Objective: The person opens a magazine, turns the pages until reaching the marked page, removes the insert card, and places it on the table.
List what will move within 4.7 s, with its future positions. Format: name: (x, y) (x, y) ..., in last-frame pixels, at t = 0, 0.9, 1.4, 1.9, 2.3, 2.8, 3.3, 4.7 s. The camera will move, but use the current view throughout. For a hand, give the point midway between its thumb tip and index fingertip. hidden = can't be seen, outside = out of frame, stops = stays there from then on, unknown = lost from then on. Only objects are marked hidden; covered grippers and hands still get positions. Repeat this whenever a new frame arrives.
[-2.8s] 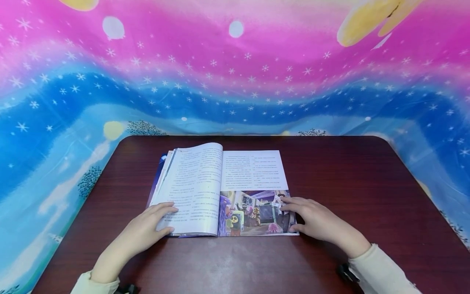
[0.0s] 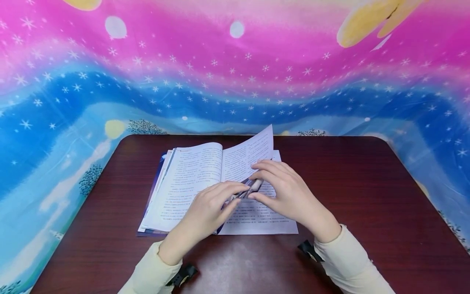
left hand: (246, 195) (192, 182) (171, 187) (158, 199) (151, 205) (154, 217) (167, 214) (180, 212)
right hand: (252, 189) (266, 200) (284, 214) (290, 220) (290, 221) unknown

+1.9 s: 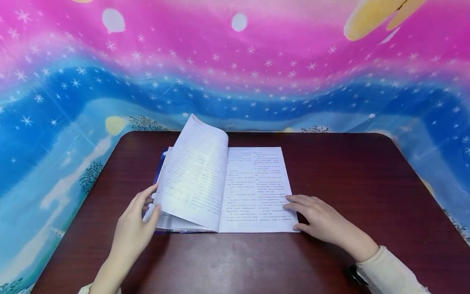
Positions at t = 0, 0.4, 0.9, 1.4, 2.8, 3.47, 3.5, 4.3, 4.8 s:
left hand: (158, 197) (152, 203) (155, 215) (168, 212) (182, 210) (245, 206) (247, 206) (239, 193) (206, 190)

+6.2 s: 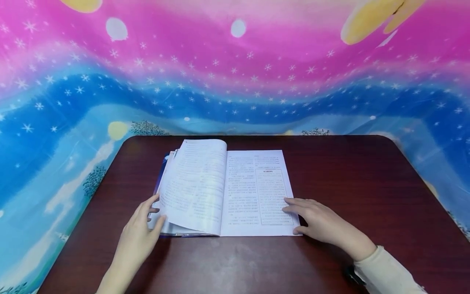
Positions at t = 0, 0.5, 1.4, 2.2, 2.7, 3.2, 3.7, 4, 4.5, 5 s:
left hand: (163, 206) (164, 212) (179, 217) (178, 216) unknown
right hand: (293, 223) (292, 223) (291, 220) (288, 211) (282, 202) (270, 195) (260, 194) (257, 193) (249, 191) (252, 185)

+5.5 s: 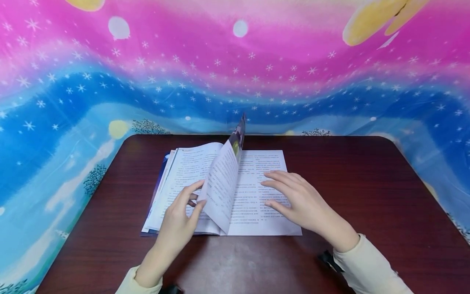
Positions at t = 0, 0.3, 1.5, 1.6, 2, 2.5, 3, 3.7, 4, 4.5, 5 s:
left hand: (206, 193) (193, 190) (158, 201) (156, 203) (161, 208) (177, 211) (178, 215) (179, 216) (180, 216) (202, 210) (238, 205)
right hand: (266, 195) (274, 199) (291, 223) (292, 223) (292, 223) (293, 223) (293, 224) (291, 219) (289, 212) (282, 202) (274, 197)

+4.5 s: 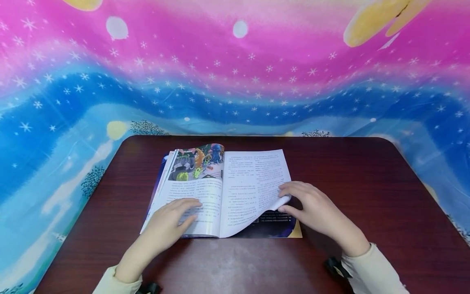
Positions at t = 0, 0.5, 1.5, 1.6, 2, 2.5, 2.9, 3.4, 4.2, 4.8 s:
left hand: (201, 212) (238, 207) (256, 204) (252, 203) (228, 198) (195, 198) (172, 201) (164, 210) (160, 215) (178, 215)
right hand: (282, 204) (274, 199) (264, 199) (263, 197) (271, 194) (278, 204) (284, 210) (290, 220) (292, 223) (293, 225)

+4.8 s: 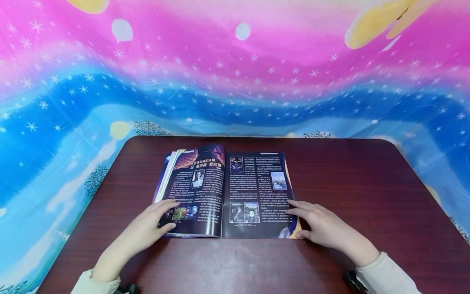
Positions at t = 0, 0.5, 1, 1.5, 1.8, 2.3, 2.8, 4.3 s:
left hand: (179, 214) (183, 218) (182, 218) (183, 217) (194, 210) (240, 207) (257, 203) (191, 191)
right hand: (294, 226) (292, 224) (289, 219) (283, 207) (279, 201) (267, 197) (262, 196) (284, 209)

